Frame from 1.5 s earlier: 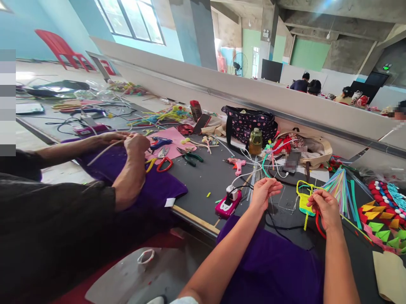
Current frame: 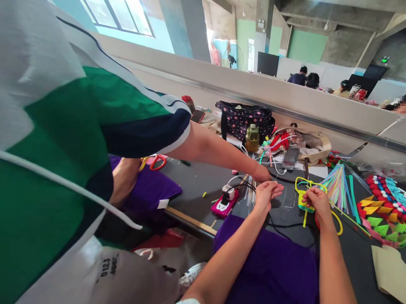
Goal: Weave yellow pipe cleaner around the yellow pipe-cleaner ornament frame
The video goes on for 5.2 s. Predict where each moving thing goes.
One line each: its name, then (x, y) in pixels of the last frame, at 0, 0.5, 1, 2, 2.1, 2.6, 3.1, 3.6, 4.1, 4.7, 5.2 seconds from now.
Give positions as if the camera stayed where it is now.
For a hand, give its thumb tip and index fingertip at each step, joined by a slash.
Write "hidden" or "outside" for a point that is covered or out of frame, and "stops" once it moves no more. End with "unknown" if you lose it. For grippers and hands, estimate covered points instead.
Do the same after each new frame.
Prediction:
bent thin metal wire: (291, 191) (294, 196) (294, 195) (299, 200) (300, 200) (295, 199) (284, 200) (281, 192) (276, 190) (280, 194) (277, 194)
left hand: (278, 182)/(276, 185) (278, 184)/(277, 186) (280, 184)/(278, 186) (288, 193)/(286, 194) (288, 193)/(286, 194) (283, 191)/(281, 191) (275, 188)/(274, 189) (272, 184)/(271, 187) (270, 184)/(269, 186) (277, 188)/(275, 188) (279, 192)/(275, 195)
right hand: (306, 191)/(307, 194) (311, 194)/(313, 197) (312, 195)/(314, 198) (316, 203)/(318, 204) (317, 205)/(318, 205) (314, 201)/(316, 203) (295, 198)/(296, 204) (288, 191)/(287, 194) (281, 193)/(282, 196) (300, 199)/(299, 204) (300, 208)/(299, 209)

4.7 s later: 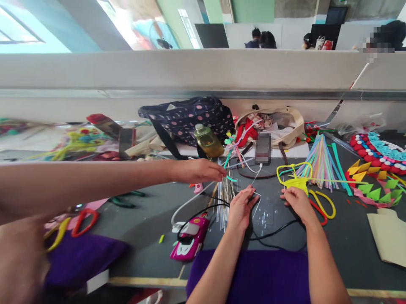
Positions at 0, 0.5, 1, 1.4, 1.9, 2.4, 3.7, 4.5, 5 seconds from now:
small bunch of straight metal wires: hidden hidden hidden hidden hidden hidden (240, 260) (214, 296) (225, 269)
left hand: (252, 190)/(251, 191) (257, 195)/(254, 198) (256, 204)/(251, 197) (261, 230)/(268, 223) (237, 229)/(242, 219) (239, 235)/(242, 224) (232, 216)/(236, 212) (214, 232)/(216, 231) (217, 225)/(218, 226)
right hand: (283, 193)/(284, 197) (287, 200)/(286, 203) (290, 198)/(289, 199) (290, 202)/(285, 190) (257, 209)/(255, 211) (231, 199)/(232, 200) (232, 262)/(239, 258) (233, 206)/(235, 206) (234, 206)/(234, 210)

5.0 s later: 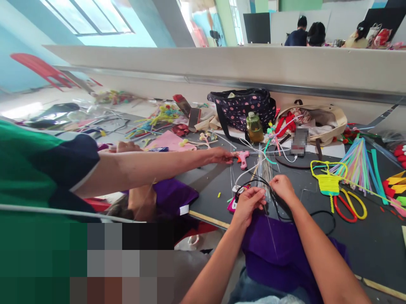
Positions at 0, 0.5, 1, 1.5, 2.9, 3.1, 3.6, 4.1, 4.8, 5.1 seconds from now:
small bunch of straight metal wires: (269, 224) (268, 220) (268, 207) (276, 213) (307, 197) (306, 196) (309, 208) (307, 206) (304, 198) (300, 200)
left hand: (266, 191)/(263, 193) (265, 187)/(265, 186) (268, 188)/(267, 191) (273, 191)/(272, 195) (318, 188)/(319, 186) (313, 180)/(313, 178) (318, 194)/(317, 192) (303, 167)/(303, 166) (297, 168)/(298, 169) (294, 172)/(297, 170)
right hand: (271, 183)/(270, 187) (269, 182)/(268, 187) (270, 194)/(270, 199) (274, 210)/(276, 215) (308, 197)/(304, 200) (309, 200)/(304, 200) (307, 215)/(303, 217) (308, 233)/(304, 236) (296, 228)/(294, 233) (292, 220)/(293, 227)

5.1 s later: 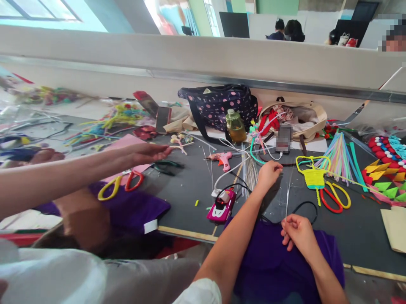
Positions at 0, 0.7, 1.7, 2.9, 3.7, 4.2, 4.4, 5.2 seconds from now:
bent thin metal wire: hidden hidden (276, 148) (289, 169) (273, 175) (277, 179) (279, 181) (289, 188)
small bunch of straight metal wires: (287, 198) (289, 198) (294, 177) (306, 159) (300, 160) (312, 161) (315, 161) (330, 148)
left hand: (280, 170)/(283, 168) (289, 169)/(292, 169) (287, 156)/(291, 157) (279, 167)/(282, 169) (274, 174)/(274, 176) (275, 179)/(274, 182) (274, 181)/(273, 182) (302, 179)/(301, 182)
right hand: (280, 221)/(282, 228) (281, 223)/(284, 231) (291, 200)/(292, 205) (298, 172)/(299, 176) (288, 176)/(290, 179) (298, 179)/(299, 182) (302, 182)/(302, 185) (310, 182)/(307, 177)

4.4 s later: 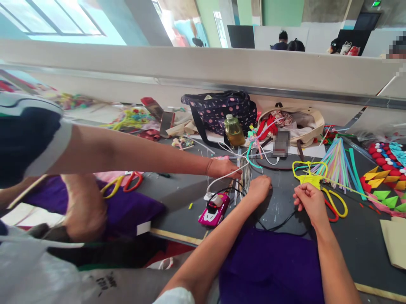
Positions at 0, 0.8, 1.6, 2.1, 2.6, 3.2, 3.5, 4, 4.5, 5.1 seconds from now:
bent thin metal wire: (274, 186) (284, 196) (275, 197) (273, 199) (275, 201) (278, 203) (279, 204) (289, 208) (281, 204) (281, 204)
small bunch of straight metal wires: (310, 167) (324, 154) (302, 173) (295, 175) (291, 177) (290, 174) (300, 172) (319, 177) (318, 192) (309, 189)
left hand: (270, 186)/(269, 187) (295, 185)/(294, 188) (282, 180)/(281, 179) (278, 185)/(275, 183) (276, 193)/(274, 182) (293, 187)/(292, 189) (289, 184)/(289, 189) (292, 197)/(291, 202) (278, 211)/(278, 208) (279, 220)/(279, 215)
right hand: (295, 188)/(296, 191) (303, 188)/(300, 183) (296, 190)/(297, 195) (291, 193)/(289, 196) (292, 196)/(291, 199) (292, 196)/(289, 197) (299, 196)/(296, 196) (309, 203)/(308, 201) (311, 221)/(309, 217) (303, 225)/(302, 221)

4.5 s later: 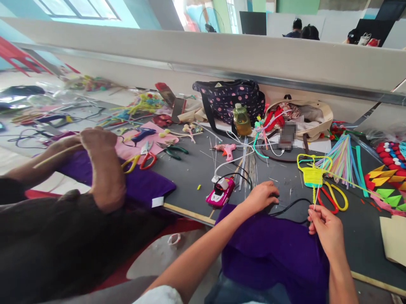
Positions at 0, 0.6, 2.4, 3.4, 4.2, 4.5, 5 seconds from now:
small bunch of straight metal wires: (319, 184) (311, 181) (297, 235) (276, 213) (275, 220) stops
left hand: (279, 199)/(279, 196) (279, 207)/(280, 203) (274, 202)/(277, 197) (277, 175)/(281, 174) (282, 181)/(286, 180) stops
right hand: (310, 210)/(308, 207) (301, 213)/(301, 210) (290, 283)/(289, 282) (266, 228)/(269, 230) (266, 231)/(269, 232) (266, 232)/(271, 228) (267, 232)/(275, 216)

